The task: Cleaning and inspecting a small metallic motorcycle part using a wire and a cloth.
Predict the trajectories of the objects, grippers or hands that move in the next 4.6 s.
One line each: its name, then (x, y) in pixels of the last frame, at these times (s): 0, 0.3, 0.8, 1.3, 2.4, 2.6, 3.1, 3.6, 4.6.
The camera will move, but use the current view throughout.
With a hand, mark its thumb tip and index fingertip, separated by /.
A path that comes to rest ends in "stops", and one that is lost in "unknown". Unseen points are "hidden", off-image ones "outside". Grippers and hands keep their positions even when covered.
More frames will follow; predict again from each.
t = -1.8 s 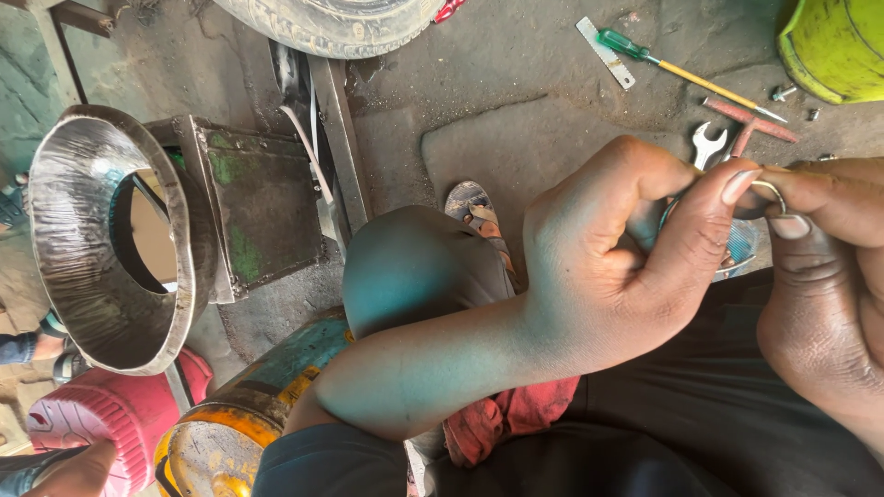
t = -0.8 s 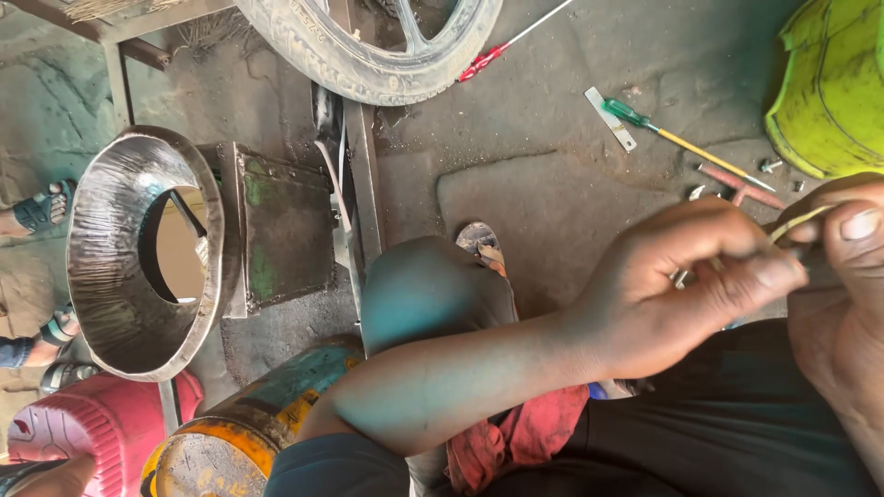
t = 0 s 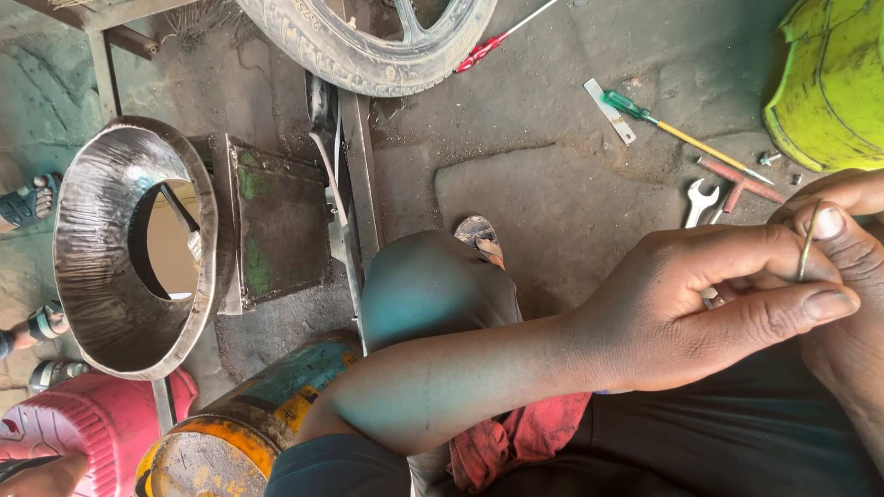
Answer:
thin bent metal wire: (807, 244) (802, 236) (762, 215) (801, 223) (765, 182) (770, 192) (774, 220) (833, 187) (820, 239)
left hand: (820, 314)/(807, 322) (804, 294)/(807, 307) (716, 183)/(730, 243) (708, 174)/(696, 270) (783, 228)/(777, 155) (784, 225)/(776, 175) (788, 251)/(796, 210) (781, 228)/(766, 174) (704, 176)/(671, 232)
right hand: (827, 213)/(800, 240) (829, 227)/(801, 242) (783, 257)/(797, 215) (732, 286)/(822, 174) (731, 236)/(821, 170) (724, 238)/(808, 165) (753, 268)/(806, 185) (761, 256)/(830, 187) (747, 286)/(824, 246)

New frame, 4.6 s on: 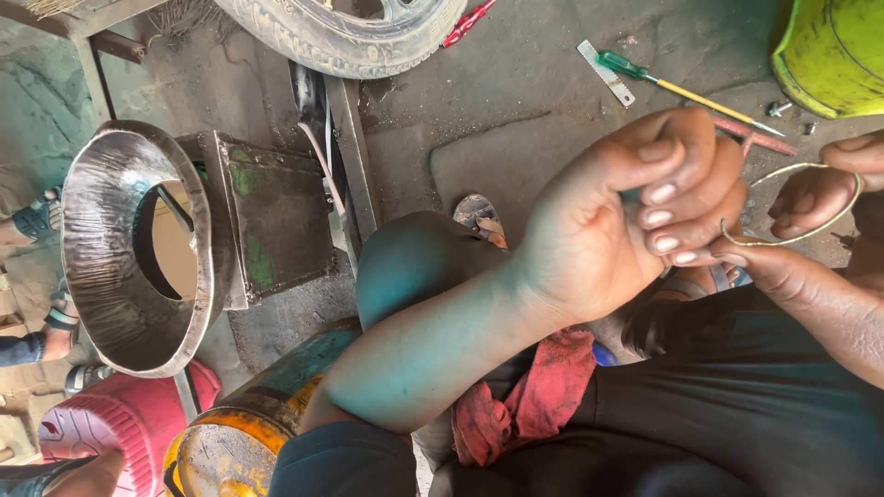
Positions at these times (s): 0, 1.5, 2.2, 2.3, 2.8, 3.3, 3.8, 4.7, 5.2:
thin bent metal wire: (808, 200) (809, 197) (796, 148) (813, 175) (814, 118) (804, 210) (792, 315) (807, 360) (756, 285)
left hand: (657, 142)/(634, 205) (726, 199)/(741, 218) (697, 166)/(725, 178) (719, 206)/(738, 211) (772, 237)/(749, 143) (727, 221)/(763, 122) (743, 257)/(796, 237) (721, 224)/(715, 251) (742, 235)/(707, 233)
right hand: (735, 255)/(813, 208) (753, 251)/(823, 161) outside outside (833, 193)/(835, 173) (783, 197)/(792, 165) (862, 190)/(832, 194) (804, 201)/(808, 227) unknown

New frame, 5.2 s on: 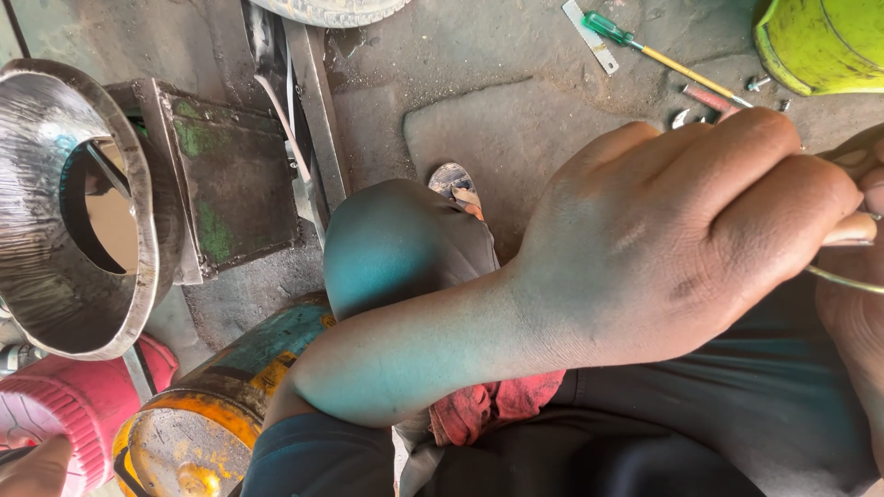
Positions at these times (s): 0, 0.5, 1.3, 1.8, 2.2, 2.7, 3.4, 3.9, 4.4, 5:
thin bent metal wire: (845, 282) (853, 285) (851, 275) (841, 279) (829, 217) (827, 248) (809, 271) (805, 261) (782, 274) (785, 282)
left hand: (830, 222)/(783, 218) (839, 214)/(772, 224) (817, 217)/(776, 215) (860, 228)/(789, 209) (813, 227)/(804, 195) (779, 207)/(806, 200) (812, 187)/(818, 188) (812, 191)/(816, 179) (808, 214)/(815, 204) (841, 236)/(823, 212)

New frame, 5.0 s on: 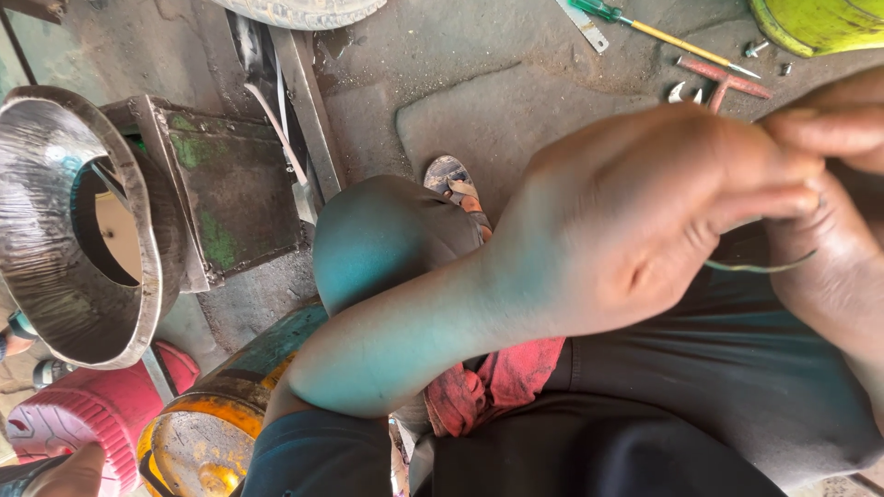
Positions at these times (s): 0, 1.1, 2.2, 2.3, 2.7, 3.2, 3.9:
thin bent metal wire: (762, 268) (769, 153) outside hidden hidden hidden hidden
red cloth rag: (492, 384) (492, 384) (529, 492) outside hidden (824, 176) (809, 152)
left hand: (797, 220)/(779, 197) (707, 85)/(716, 80) (558, 398)/(576, 366) (650, 352)/(667, 331) (841, 227)/outside (767, 145)/(763, 104) (693, 125)/(719, 94)
right hand: (774, 175)/(794, 154) (784, 162)/(806, 134) outside outside outside (862, 113)/(878, 80) (796, 242)/(737, 214)

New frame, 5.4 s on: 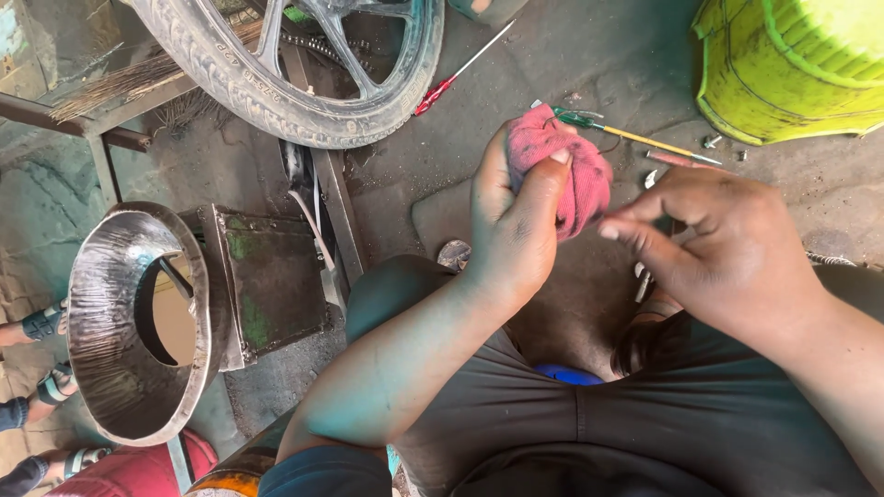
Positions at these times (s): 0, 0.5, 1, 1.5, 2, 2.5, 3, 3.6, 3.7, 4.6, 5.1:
thin bent metal wire: (597, 124) (621, 121) (638, 127) (639, 133) (643, 142) (635, 149) (630, 154) (623, 157) (621, 157) (607, 166) (604, 167)
red cloth rag: (564, 168) (581, 168) (591, 179) (592, 173) (593, 175) (593, 177) (592, 178) (592, 178) (592, 177) (597, 178) (600, 174)
left hand: (559, 154)/(564, 136) (580, 164)/(586, 127) (593, 170)/(603, 135) (595, 169)/(604, 143) (598, 170)/(608, 144) (598, 174)/(610, 153) (598, 176)/(609, 145) (597, 177)/(610, 147) (598, 176)/(610, 157) (604, 180)/(615, 140) (611, 180)/(618, 140)
right hand: (615, 235)/(628, 222) (618, 250)/(624, 213) (638, 233)/(649, 200) (640, 228)/(650, 201) (639, 231)/(649, 203) (637, 238)/(646, 212) (638, 241)/(643, 215) (636, 246)/(636, 217) (636, 246)/(636, 219) (636, 253)/(631, 228) (635, 260)/(632, 232)

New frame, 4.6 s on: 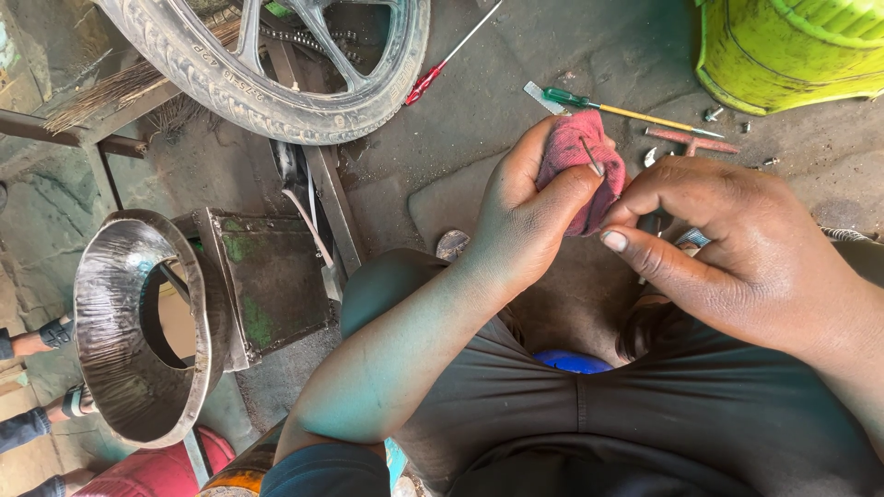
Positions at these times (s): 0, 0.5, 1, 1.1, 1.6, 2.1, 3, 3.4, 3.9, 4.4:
thin bent metal wire: (591, 156) (588, 158) (590, 160) (590, 161) (593, 162) (632, 169) (640, 182) stops
left hand: (589, 170)/(600, 127) (597, 170)/(604, 127) (598, 172)/(605, 124) (599, 172)/(607, 124) (600, 174)/(608, 125) (598, 180)/(610, 125) (602, 187)/(617, 138) stops
right hand: (622, 248)/(617, 221) (621, 255)/(618, 226) (623, 255)/(616, 233) (623, 257)/(615, 234) (620, 259)/(615, 232) (617, 264)/(607, 230) (615, 273)/(610, 243) (614, 273)/(610, 240) (611, 273)/(609, 231) (614, 277)/(612, 241)

